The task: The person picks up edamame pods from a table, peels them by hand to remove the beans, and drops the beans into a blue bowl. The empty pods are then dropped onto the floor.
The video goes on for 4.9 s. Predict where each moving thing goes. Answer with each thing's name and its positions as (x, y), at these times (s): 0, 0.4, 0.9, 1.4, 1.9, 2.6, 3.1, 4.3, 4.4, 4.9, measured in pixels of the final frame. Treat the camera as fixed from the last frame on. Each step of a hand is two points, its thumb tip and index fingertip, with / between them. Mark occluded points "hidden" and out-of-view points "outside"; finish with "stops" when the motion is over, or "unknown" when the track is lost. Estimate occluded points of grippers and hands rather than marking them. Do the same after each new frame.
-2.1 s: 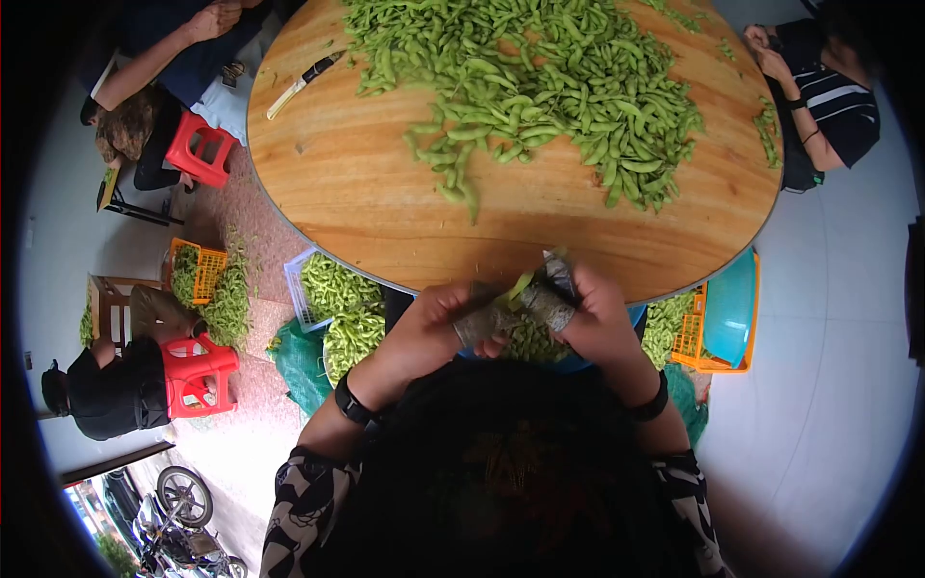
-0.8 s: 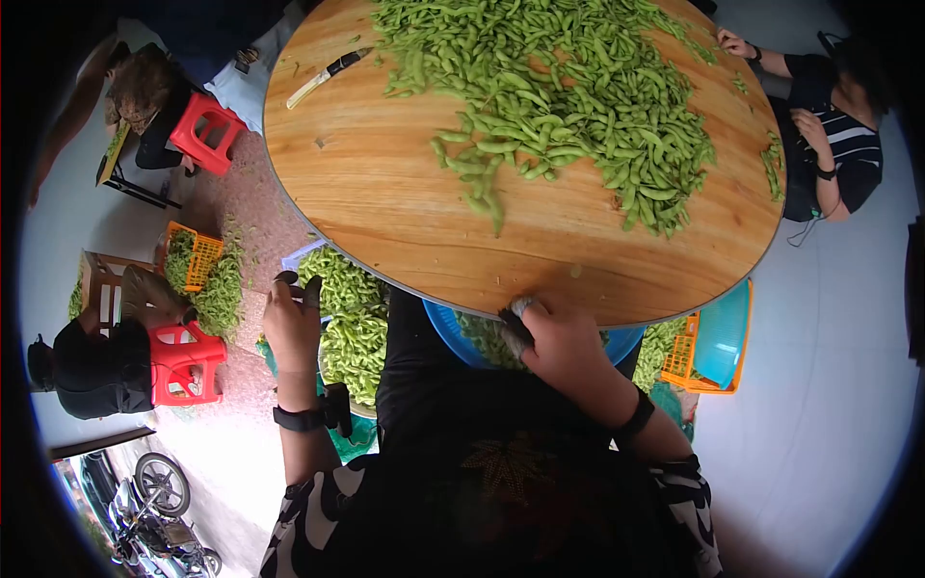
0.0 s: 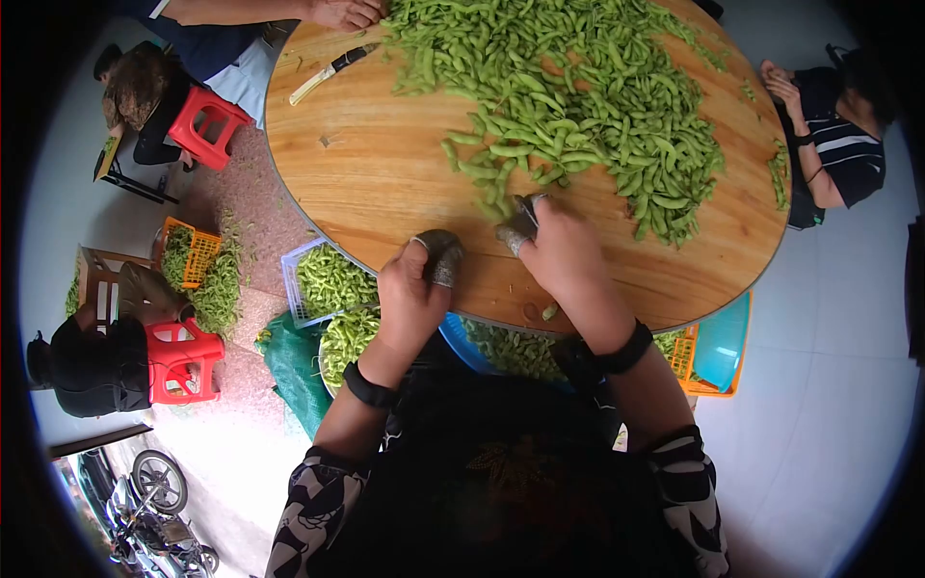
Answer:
small black-handled knife: (528, 214) (583, 233) (692, 276) (716, 294) (713, 278) (638, 274) (601, 338) (586, 342) (590, 335) (603, 340)
green edamame pod: (506, 211) (558, 224) (677, 255) (716, 298) (710, 270) (627, 249) (569, 302) (566, 333) (569, 330) (557, 337)
handful of green edamame pods: (483, 171) (483, 171) (508, 149) (494, 158) (516, 163) stops
left hand: (447, 259)/(448, 240) (476, 226)/(458, 181) (498, 164)/(499, 138) (523, 170)/(511, 150) (536, 201)/(521, 157) (545, 350)/(561, 329) (567, 331)/(575, 323) (552, 349)/(554, 353) (559, 350)/(559, 348) (537, 365)/(551, 360)
right hand: (506, 230)/(535, 220) (561, 250)/(581, 245) (667, 271)/(679, 265) (695, 311)/(709, 288) (691, 284)/(700, 265) (630, 288)/(648, 276) (580, 345)/(590, 321) (585, 362)/(564, 325) (584, 364)/(566, 327) (579, 360)/(580, 323)

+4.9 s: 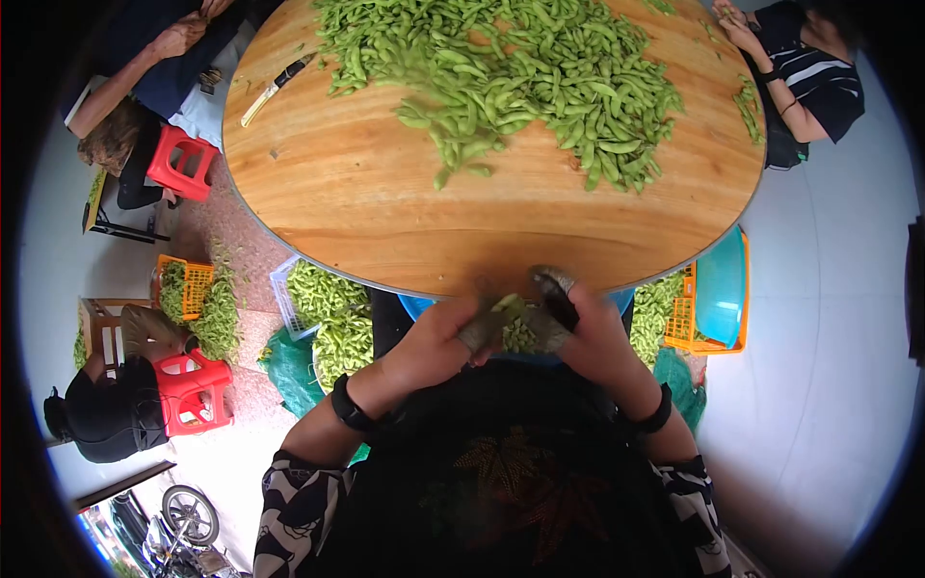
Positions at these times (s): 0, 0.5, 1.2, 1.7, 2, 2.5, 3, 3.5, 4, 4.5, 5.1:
small black-handled knife: (556, 301) (525, 335) (529, 318) (502, 139) (538, 187) (530, 247) (527, 273) (539, 270) (525, 302) (502, 175) (515, 282)
green edamame pod: (506, 303) (501, 347) (496, 333) hidden hidden hidden hidden hidden hidden hidden hidden
green edamame pod: hidden hidden hidden (483, 155) (489, 200) (495, 231) (501, 266) (508, 262) (505, 296) hidden hidden
green edamame pod: hidden hidden hidden hidden hidden hidden hidden hidden hidden (479, 171) (477, 243)
left hand: (490, 335)/(505, 329) (482, 370)/(489, 365) (483, 363)/(498, 368) (293, 289)/(276, 271) (440, 226)/(444, 204) (496, 255)/(496, 251) (495, 296)/(486, 288) (494, 301)/(500, 293) (476, 333)/(492, 337) (279, 292)/(255, 269) (476, 278)/(486, 265)
right hand: (532, 325)/(529, 285) (516, 348)/(530, 326) (511, 340)/(508, 324) (489, 151)/(504, 133) (512, 202)/(514, 179) (526, 269)/(511, 231) (529, 284)/(500, 265) (539, 291)/(510, 266) (518, 312)/(527, 287) (488, 188)/(498, 170) (491, 288)/(497, 249)

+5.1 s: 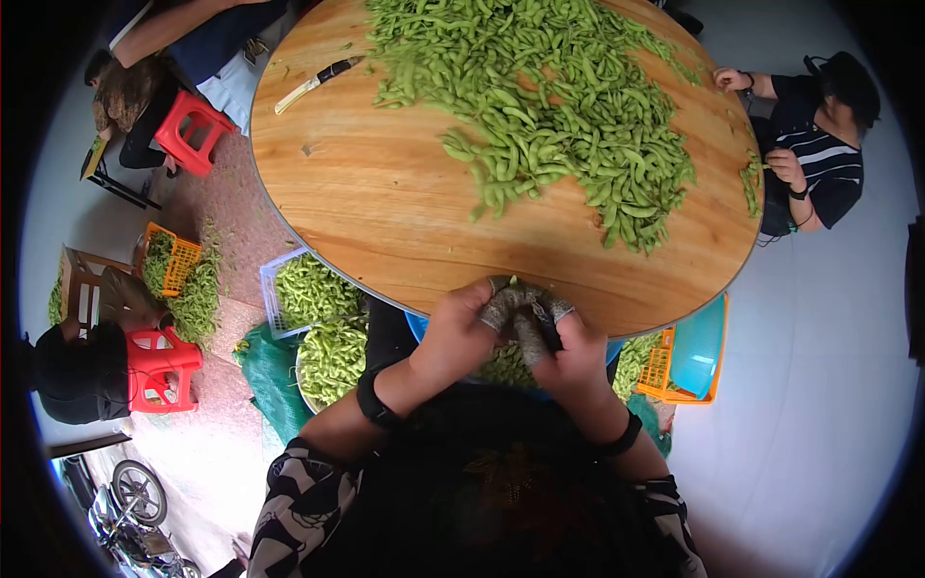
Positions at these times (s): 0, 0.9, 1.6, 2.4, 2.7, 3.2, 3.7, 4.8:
small black-handled knife: (545, 324) (536, 323) (548, 313) (532, 304) (519, 180) (540, 270) (550, 216) (531, 298)
green edamame pod: (513, 283) (509, 308) (511, 333) (351, 279) hidden hidden hidden hidden
green edamame pod: hidden hidden hidden hidden (506, 180) (502, 267) (419, 264) hidden
green edamame pod: hidden hidden hidden hidden hidden hidden (527, 198) (497, 303)
left hand: (505, 314)/(516, 304) (501, 333)/(501, 338) (496, 324)/(484, 349) (356, 293)/(362, 292) (289, 288)/(273, 284) (478, 282)/(495, 288) (414, 288)/(415, 272) (486, 324)/(494, 329)
right hand: (522, 326)/(534, 293) (529, 350)/(509, 304) (525, 331)/(513, 303) (513, 319)/(517, 298) (520, 194)/(524, 172) (524, 278)/(520, 252) (534, 223)/(548, 207) (511, 315)/(504, 291)

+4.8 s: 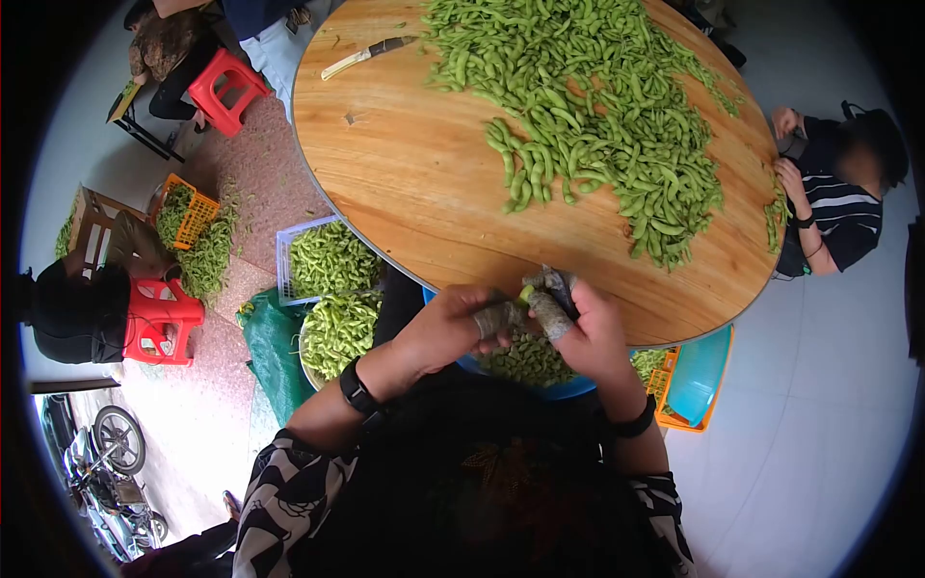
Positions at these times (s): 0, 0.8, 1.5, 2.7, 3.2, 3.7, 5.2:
small black-handled knife: (559, 293) (558, 308) (561, 310) (577, 310) (529, 380) (560, 346) (587, 250)
green edamame pod: (526, 293) (534, 296) (528, 308) (540, 315) (532, 337) (422, 295) hidden
left hand: (513, 312)/(519, 319) (519, 321)/(519, 314) (521, 327)/(524, 330) (544, 325)/(550, 322) (527, 334)/(539, 341) (419, 309)/(427, 286) (544, 259)/(561, 244)
right hand: (538, 307)/(534, 283) (547, 324)/(530, 294) (554, 314)/(563, 289) (551, 328)/(550, 317) (530, 372)/(533, 357) (564, 348)/(569, 325) (591, 264)/(590, 239)

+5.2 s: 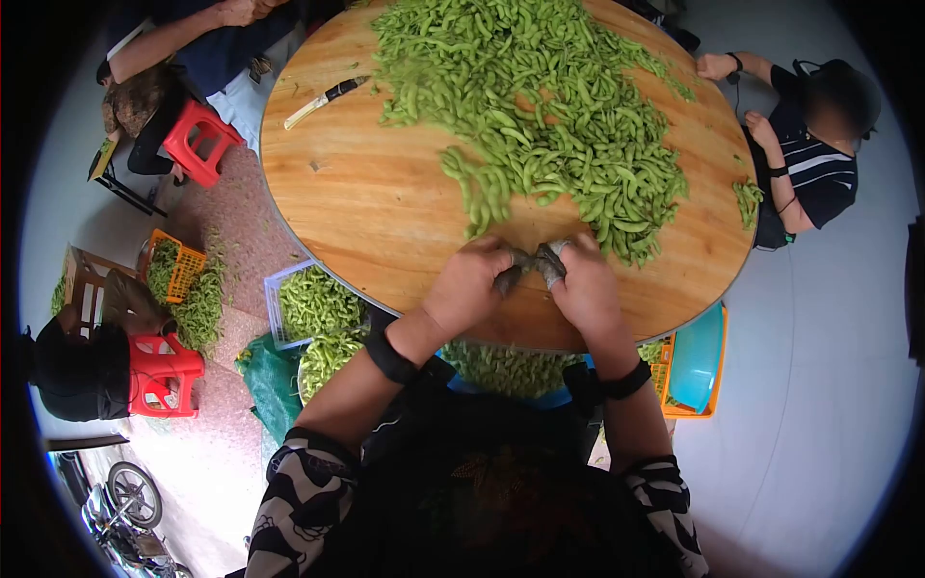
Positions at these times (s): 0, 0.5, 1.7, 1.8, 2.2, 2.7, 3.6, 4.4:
small black-handled knife: (551, 262) (545, 267) (561, 322) (561, 320) (555, 313) (560, 326) (547, 324) (544, 329)
green edamame pod: (528, 260) (526, 259) (537, 298) (539, 297) (530, 302) (529, 315) (526, 312) (518, 296)
left hand: (508, 276)/(523, 260) (516, 274)/(519, 262) (532, 313)/(538, 321) (531, 314)/(536, 321) (519, 326)/(522, 319) (523, 309)/(531, 313) (513, 331)/(519, 327) (513, 317)/(515, 314)
right hand: (557, 274)/(551, 250) (550, 288)/(562, 263) (553, 338)/(547, 296) (555, 337)/(548, 296) (554, 333)/(547, 293) (554, 323)/(537, 318) (541, 346)/(527, 322) (540, 341)/(538, 295)

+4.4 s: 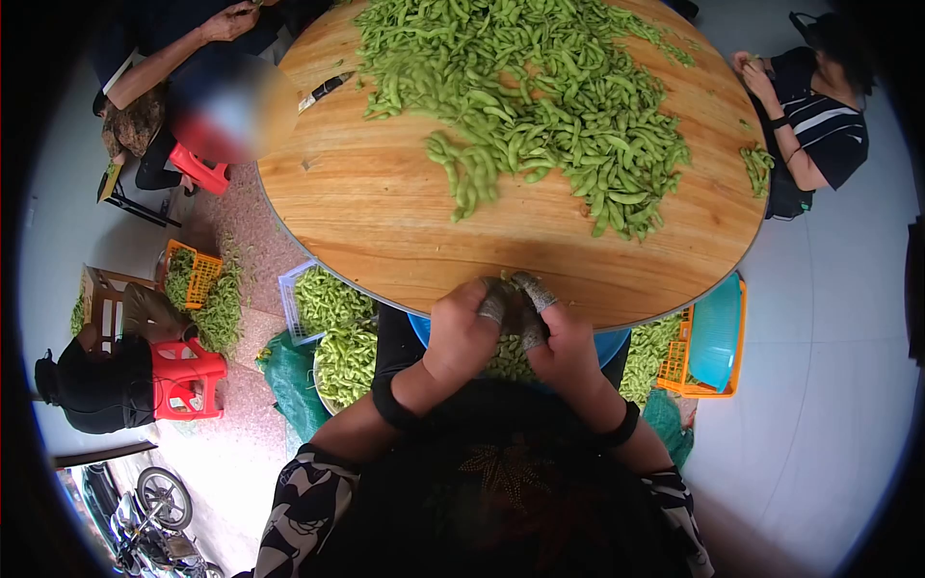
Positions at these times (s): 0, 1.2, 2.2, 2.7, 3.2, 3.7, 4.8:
small black-handled knife: (532, 311) (514, 327) (528, 333) (530, 344) (498, 189) (548, 230) (529, 324)
green edamame pod: (504, 277) (482, 307) (488, 309) (401, 279) hidden hidden hidden
green edamame pod: hidden hidden hidden hidden (487, 185) (537, 213) (502, 299)
left hand: (501, 299)/(503, 297) (494, 326)/(486, 323) (503, 332)/(509, 342) (413, 291)/(423, 289) (299, 283)/(290, 256) (479, 577)/(494, 553) (493, 325)/(501, 317)
right hand: (530, 324)/(523, 276) (514, 348)/(511, 306) (500, 345)/(513, 318) (515, 343)/(517, 323) (492, 195)/(501, 182) (529, 243)/(541, 231) (528, 337)/(514, 296)

